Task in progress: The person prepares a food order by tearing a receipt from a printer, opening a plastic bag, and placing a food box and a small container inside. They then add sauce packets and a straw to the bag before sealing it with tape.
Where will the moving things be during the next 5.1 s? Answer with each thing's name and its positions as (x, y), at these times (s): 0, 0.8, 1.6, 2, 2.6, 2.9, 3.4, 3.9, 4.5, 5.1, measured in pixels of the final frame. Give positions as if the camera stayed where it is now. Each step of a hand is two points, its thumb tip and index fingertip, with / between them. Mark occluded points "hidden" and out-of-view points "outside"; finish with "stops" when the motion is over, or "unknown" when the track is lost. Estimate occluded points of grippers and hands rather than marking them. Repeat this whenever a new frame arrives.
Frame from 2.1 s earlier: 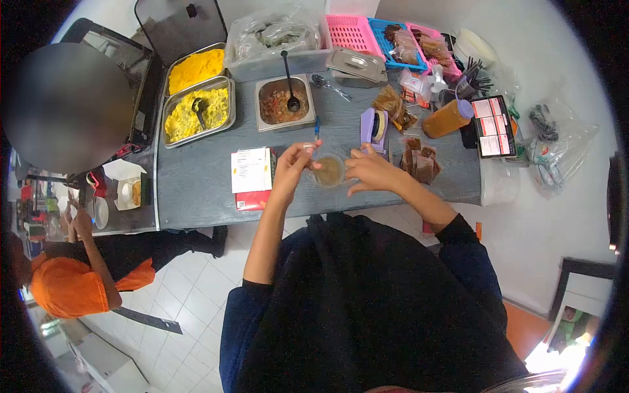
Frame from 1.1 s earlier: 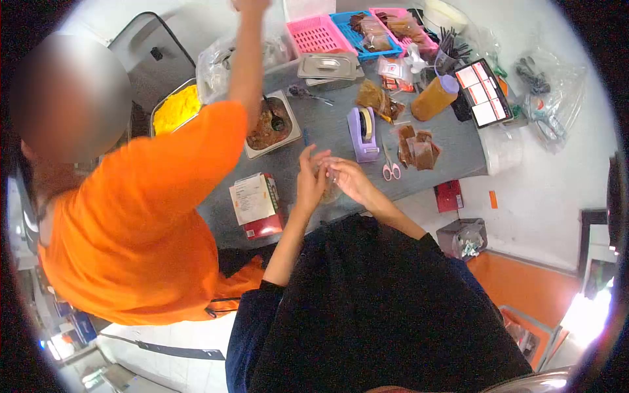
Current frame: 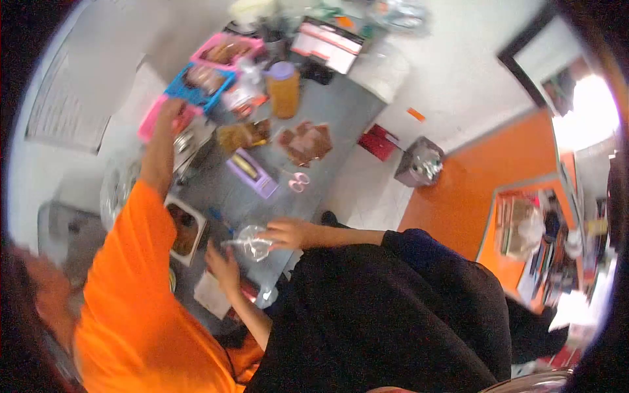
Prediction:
long printed receipt: hidden hidden (577, 224) (576, 215) (577, 216) (583, 200) (569, 168) hidden hidden hidden
left hand: (225, 249)/(210, 239) (448, 193)/(447, 183) (544, 178)/(548, 164) (550, 179)/(555, 162) (549, 178)/(553, 161) (543, 181)/(546, 162) (516, 170)/(521, 157) (427, 136)/(418, 123) (398, 113)/(392, 108) (360, 150)/(355, 149)
right hand: (274, 249)/(263, 239) (525, 184)/(527, 188) (578, 225)/(579, 224) (579, 219)/(582, 219) (574, 218)/(582, 214) (576, 207)/(589, 200) (570, 167)/(571, 164) (570, 163)/(568, 160) (561, 113)/(562, 111) (381, 57)/(377, 53)

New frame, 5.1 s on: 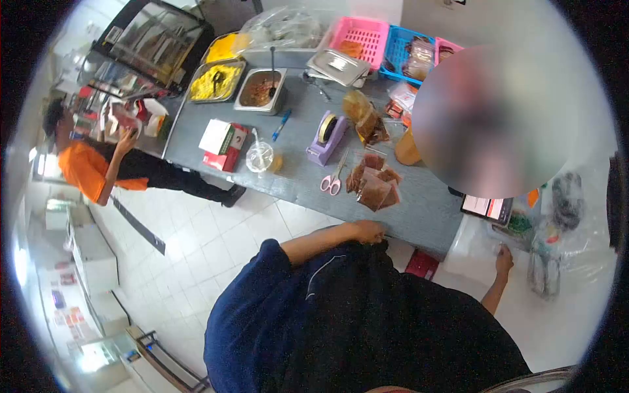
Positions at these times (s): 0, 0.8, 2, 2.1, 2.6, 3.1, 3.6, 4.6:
clear plastic carrier bag: hidden (486, 262) (506, 355) (509, 352) (472, 296) (452, 239) (442, 224) (372, 193)
left hand: (378, 242)/(380, 238) (468, 268)/(477, 259) (515, 333)/(521, 330) (512, 327)/(517, 322) (500, 278)/(486, 286) (459, 230)/(445, 239) (418, 218)/(412, 212) (316, 157)/(320, 135)
right hand: (499, 249)/(504, 243) (505, 255)/(507, 247) (511, 381)/(512, 374) (511, 389)/(510, 385) (491, 293)/(487, 295) (472, 254)/(470, 256) (465, 210)/(476, 203) (449, 224)/(459, 221)

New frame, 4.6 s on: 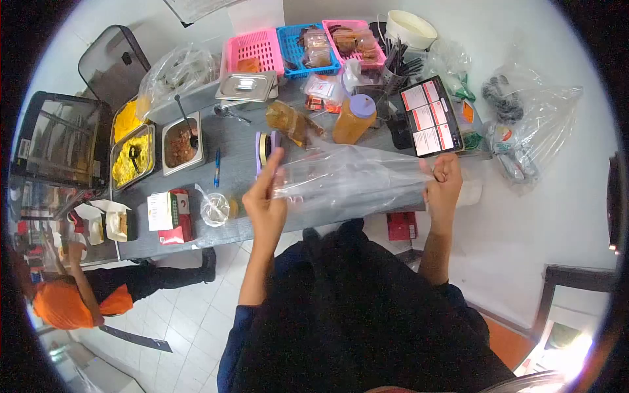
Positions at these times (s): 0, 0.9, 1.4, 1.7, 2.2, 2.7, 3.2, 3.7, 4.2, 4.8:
clear plastic carrier bag: (352, 182) (391, 161) (378, 158) (382, 167) (372, 168) (387, 167) (364, 182) (348, 186) (347, 186) (344, 182)
left hand: (283, 176)/(276, 154) (379, 172)/(383, 167) (380, 164)/(382, 163) (396, 186)/(391, 178) (382, 184)/(387, 196) (354, 181)/(355, 165) (344, 190)/(332, 189) (328, 182)/(329, 184) (329, 192)/(329, 193) (329, 189)/(330, 190)
right hand: (426, 171)/(433, 164) (428, 143)/(427, 141) (407, 176)/(408, 169) (406, 175)/(405, 163) (390, 179)/(389, 175) (420, 166)/(407, 151) (410, 53)/(412, 56) (424, 53)/(427, 53) (392, 40)/(397, 34) (393, 41)/(399, 39)

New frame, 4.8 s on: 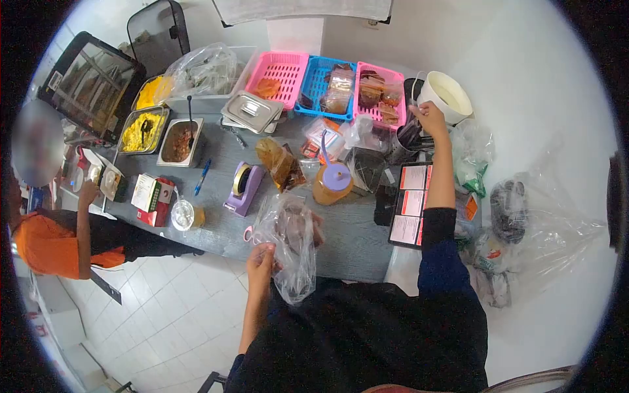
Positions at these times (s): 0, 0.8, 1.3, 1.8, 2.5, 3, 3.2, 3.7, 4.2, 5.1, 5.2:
clear plastic carrier bag: (289, 246) (282, 243) (280, 241) (280, 241) (202, 267) (199, 260) (222, 258) (237, 249) (243, 251) stops
black straw: hidden hidden (419, 139) (447, 138) (301, 209) (223, 247) (227, 260) (229, 251) (236, 253) hidden hidden
small clear plastic packet: hidden hidden hidden hidden hidden hidden hidden (349, 134) (365, 129) (375, 118) (381, 93)
left hand: (271, 247)/(274, 247) (267, 244)/(270, 244) (265, 243)/(267, 243) (263, 242)/(265, 244) (163, 280)/(159, 267) (162, 253)/(164, 256) (177, 249)/(180, 252) (185, 231)/(189, 232) (194, 230)/(199, 231) (194, 234)/(198, 235) (193, 233)/(197, 236)
right hand: (411, 110)/(421, 108) (424, 131)/(435, 125) (433, 141)/(436, 137) (473, 137)/(477, 130) (253, 259)/(257, 256) (247, 255)/(253, 249) (248, 272)/(241, 262) (359, 132)/(364, 131) (382, 129)/(383, 124) (391, 109)/(392, 104) (391, 97)/(399, 86)

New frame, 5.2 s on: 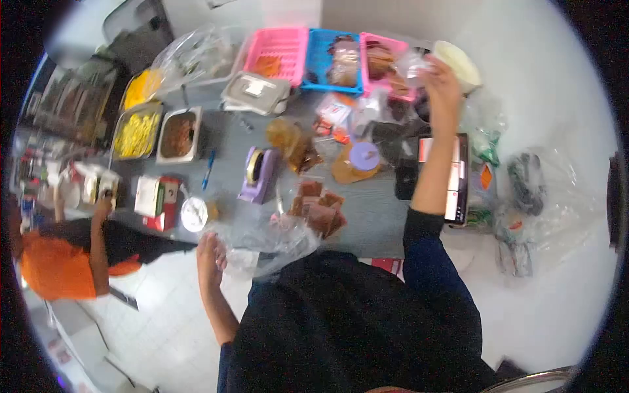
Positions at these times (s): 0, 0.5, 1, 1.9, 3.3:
clear plastic carrier bag: (265, 248) (234, 250) (213, 252) (183, 240) (181, 246)
small clear plastic packet: (410, 67) (215, 229) hidden hidden hidden
red food box: (158, 203) (158, 203) (158, 203) (158, 203) (131, 213)
left hand: (211, 234)/(215, 237) (189, 238)/(194, 238) (178, 262)/(159, 246) (151, 225)/(170, 229) (158, 243)/(162, 243)
right hand: (422, 71)/(427, 60) (231, 238)/(233, 235) (236, 242)/(239, 239) (137, 237)/(140, 222) (130, 234)/(112, 200)

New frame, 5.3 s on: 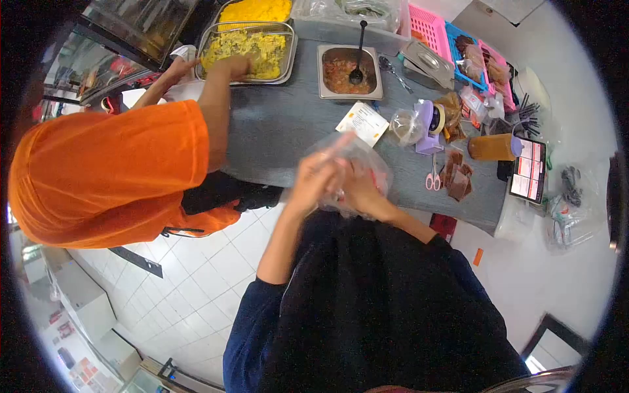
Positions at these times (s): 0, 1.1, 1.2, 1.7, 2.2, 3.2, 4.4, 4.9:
clear plastic carrier bag: (349, 175) (343, 164) (338, 160) (337, 157) (351, 160) (348, 163) (333, 164) (375, 195)
red food box: (356, 179) (325, 166) (320, 161) (319, 160) (339, 167) (331, 173) (329, 164) (385, 206)
left hand: (347, 165)/(351, 138) (292, 170)/(304, 166) (306, 175)/(320, 170) (295, 163)/(298, 157) (314, 166)/(318, 166) (298, 171)/(302, 167) (276, 139)/(282, 148) (316, 156)/(319, 157)
right hand: (335, 194)/(330, 169) (333, 187)/(346, 153) (326, 185)/(341, 154) (330, 185)/(342, 151) (353, 179)/(355, 154) (342, 195)/(348, 166) (393, 197)/(390, 185) (422, 173)/(411, 168)

